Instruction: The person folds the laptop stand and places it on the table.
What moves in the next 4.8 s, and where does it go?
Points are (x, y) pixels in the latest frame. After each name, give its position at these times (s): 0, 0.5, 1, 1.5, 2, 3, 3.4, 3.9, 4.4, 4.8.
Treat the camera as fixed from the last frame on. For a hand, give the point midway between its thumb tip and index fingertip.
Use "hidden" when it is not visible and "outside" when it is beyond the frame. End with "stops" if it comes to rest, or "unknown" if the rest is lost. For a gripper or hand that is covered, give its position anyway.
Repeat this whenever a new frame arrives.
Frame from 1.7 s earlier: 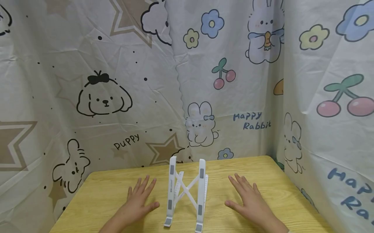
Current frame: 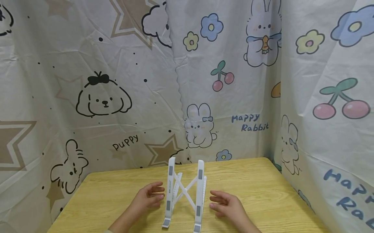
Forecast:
white folding laptop stand: (185, 194) (185, 194) (185, 193) (185, 194) (190, 193) (192, 192) stops
left hand: (164, 187) (168, 189) (169, 192) (169, 192) (174, 195) (176, 197) (178, 197) (179, 197) (182, 196) (184, 195)
right hand: (209, 195) (202, 197) (199, 200) (199, 200) (205, 196) (207, 195) (207, 195) (205, 194) (203, 195) (201, 195)

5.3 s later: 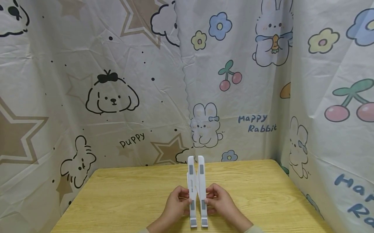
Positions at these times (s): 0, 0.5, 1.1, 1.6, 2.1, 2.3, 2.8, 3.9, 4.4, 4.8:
white folding laptop stand: (198, 190) (197, 191) (197, 190) (197, 191) (198, 191) (198, 191) (201, 191) (208, 192) (212, 193) (213, 194)
left hand: (191, 195) (192, 194) (192, 194) (194, 204) (194, 212) (193, 212) (194, 210) (197, 207) (197, 209) (198, 211)
right hand: (203, 194) (201, 195) (201, 194) (207, 169) (198, 157) (197, 159) (202, 160) (211, 162) (218, 166) (219, 166)

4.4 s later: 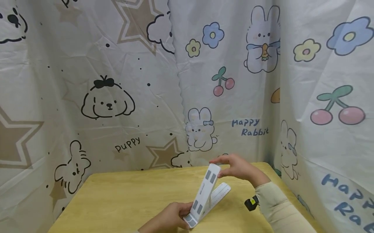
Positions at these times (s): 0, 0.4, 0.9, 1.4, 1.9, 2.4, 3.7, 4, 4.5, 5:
white folding laptop stand: (207, 195) (207, 196) (211, 199) (212, 200) (214, 203) (214, 204) (211, 198) stops
left hand: (192, 212) (193, 214) (194, 212) (207, 186) (226, 173) (226, 176) (223, 172) (222, 172) (219, 171) (217, 171)
right hand: (212, 168) (213, 169) (220, 176) (230, 180) (235, 195) (238, 202) (242, 210) (240, 210) (236, 213) (232, 215)

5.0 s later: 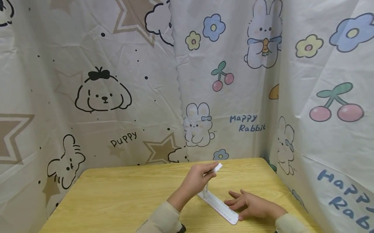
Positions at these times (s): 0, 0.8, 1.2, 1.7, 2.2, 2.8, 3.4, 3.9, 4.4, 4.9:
white folding laptop stand: (209, 194) (206, 195) (202, 195) (199, 195) (196, 194) stops
left hand: (216, 167) (211, 169) (205, 169) (202, 168) (198, 168) (196, 167) (191, 168) (191, 184) (191, 191) (191, 195)
right hand: (230, 209) (222, 214) (212, 216) (207, 217) (201, 217) (200, 215) (205, 184) (198, 186) (198, 189) (198, 193)

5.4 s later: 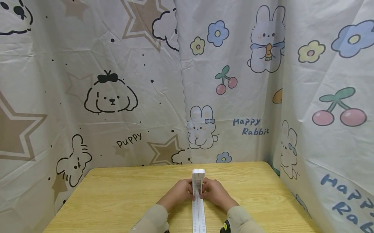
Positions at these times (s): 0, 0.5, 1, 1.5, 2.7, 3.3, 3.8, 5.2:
white folding laptop stand: (198, 197) (197, 196) (197, 197) (197, 197) (197, 199) (197, 201) (197, 203) (197, 204)
left hand: (193, 197) (193, 193) (194, 188) (194, 181) (194, 184) (195, 190) (194, 195) (193, 198)
right hand: (200, 194) (200, 190) (199, 188) (198, 181) (199, 184) (200, 190) (200, 195) (200, 199)

